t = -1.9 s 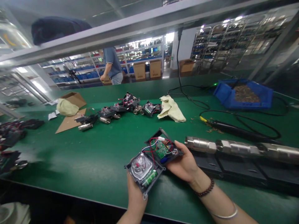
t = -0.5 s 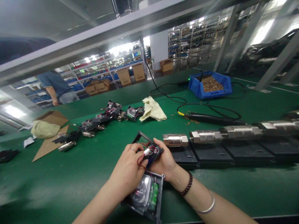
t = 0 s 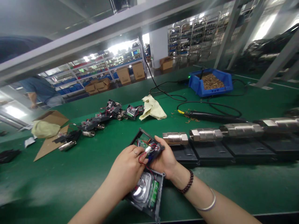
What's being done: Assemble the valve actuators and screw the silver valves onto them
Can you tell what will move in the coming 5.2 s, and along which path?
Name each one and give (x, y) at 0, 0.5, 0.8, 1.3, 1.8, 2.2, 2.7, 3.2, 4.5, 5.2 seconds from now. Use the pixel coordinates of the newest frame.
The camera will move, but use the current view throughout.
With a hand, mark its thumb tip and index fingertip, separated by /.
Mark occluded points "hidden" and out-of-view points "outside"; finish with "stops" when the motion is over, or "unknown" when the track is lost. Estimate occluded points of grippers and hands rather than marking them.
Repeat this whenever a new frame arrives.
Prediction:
dark gray actuator with silver valve: (149, 175) (147, 181) (147, 182) (148, 180) (147, 177) (144, 175) (145, 169) (144, 169) (142, 189) (146, 192)
left hand: (146, 158)/(149, 157) (145, 161)/(160, 161) (146, 157)/(170, 165) (147, 161)/(150, 171) (140, 152)/(148, 154) (147, 181)/(159, 192) (152, 179)/(156, 183) (152, 188)/(157, 175) (148, 203)/(121, 184) (155, 208)/(127, 181)
right hand: (151, 137)/(146, 141) (151, 137)/(144, 142) (151, 137)/(146, 143) (151, 137)/(144, 141) (150, 138)/(142, 143) (149, 138)/(141, 145) (150, 139)/(143, 144) (150, 137)/(141, 143) (145, 207)/(138, 172) (147, 211)/(132, 183)

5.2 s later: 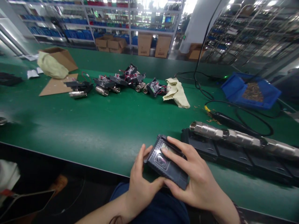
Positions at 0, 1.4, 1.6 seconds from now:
dark gray actuator with silver valve: (166, 162) (163, 184) (162, 190)
left hand: (163, 174)/(143, 146) (153, 204)/(150, 161) (166, 222)/(156, 178)
right hand: (167, 176)/(162, 151) (171, 210)/(162, 175) (169, 216)/(161, 181)

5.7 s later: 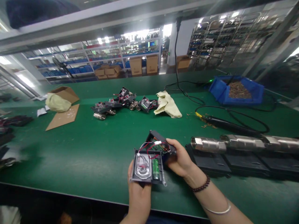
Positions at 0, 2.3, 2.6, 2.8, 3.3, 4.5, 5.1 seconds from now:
dark gray actuator with silver valve: (152, 161) (163, 151) (164, 153) (164, 154) (166, 156) (160, 168) (158, 173)
left hand: (148, 174)/(140, 160) (163, 160)/(164, 167) (165, 162)/(169, 157) (161, 159)/(153, 141) (160, 165)/(162, 152) (159, 181)/(139, 158) (148, 179)/(142, 158)

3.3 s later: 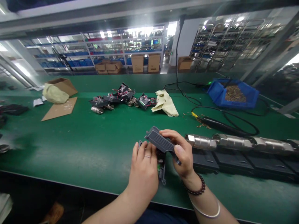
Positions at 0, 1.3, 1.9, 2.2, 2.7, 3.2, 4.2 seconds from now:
dark gray actuator with silver valve: (159, 151) (151, 161) (148, 165) (145, 175) (150, 172) (146, 172) (172, 150)
left hand: (152, 158)/(155, 146) (150, 174)/(133, 152) (140, 170)/(136, 151) (140, 168)/(141, 148) (141, 183)/(141, 154) (139, 187)/(144, 180) (106, 110)/(103, 107)
right hand: (173, 144)/(162, 137) (155, 173)/(145, 153) (154, 178)/(142, 159) (156, 183)/(152, 166) (156, 189)/(151, 163) (170, 187)/(151, 171) unknown

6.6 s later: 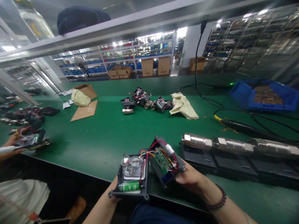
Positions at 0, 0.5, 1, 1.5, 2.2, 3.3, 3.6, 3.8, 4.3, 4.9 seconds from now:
dark gray actuator with silver valve: (145, 169) (157, 157) (164, 156) (177, 160) (174, 157) (171, 152) (174, 155) (175, 155) (169, 153) (160, 160)
left hand: (132, 165)/(139, 165) (156, 174)/(145, 157) (138, 145)/(147, 141) (174, 147)/(174, 157) (170, 157)/(166, 167) (171, 172)/(175, 170) (167, 160)/(165, 145) (166, 162)/(162, 145) (168, 170)/(172, 158) (167, 171)/(145, 157)
right hand: (180, 183)/(156, 150) (165, 131)/(159, 133) (167, 129)/(161, 131) (170, 130)/(165, 135) (171, 131)/(164, 134) (171, 133)/(164, 136) (173, 133)/(165, 135) (176, 133)/(166, 135) (173, 158)/(164, 143) (172, 178)/(165, 151)

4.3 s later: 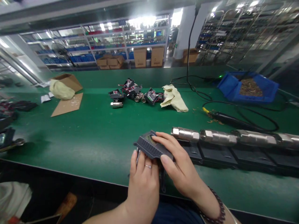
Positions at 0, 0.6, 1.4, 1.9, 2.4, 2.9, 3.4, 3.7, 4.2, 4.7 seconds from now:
dark gray actuator with silver valve: (153, 152) (150, 161) (150, 166) (148, 168) (150, 179) (152, 195) (144, 165) (143, 166) (149, 141) (156, 134)
left hand: (154, 167)/(159, 153) (153, 167)/(129, 155) (154, 180)/(140, 151) (138, 173)/(139, 152) (139, 176)/(140, 152) (149, 220)/(142, 178) (133, 176)/(140, 166) (142, 182)/(142, 174) (146, 151)/(148, 147) (159, 146)/(162, 138)
right hand: (159, 155)/(151, 139) (157, 175)/(151, 147) (154, 178)/(141, 159) (157, 179)/(141, 161) (159, 183)/(159, 153) (160, 223)/(151, 183) (160, 178)/(148, 165) (164, 183)/(149, 172) (181, 178)/(172, 174) (182, 164)/(175, 163)

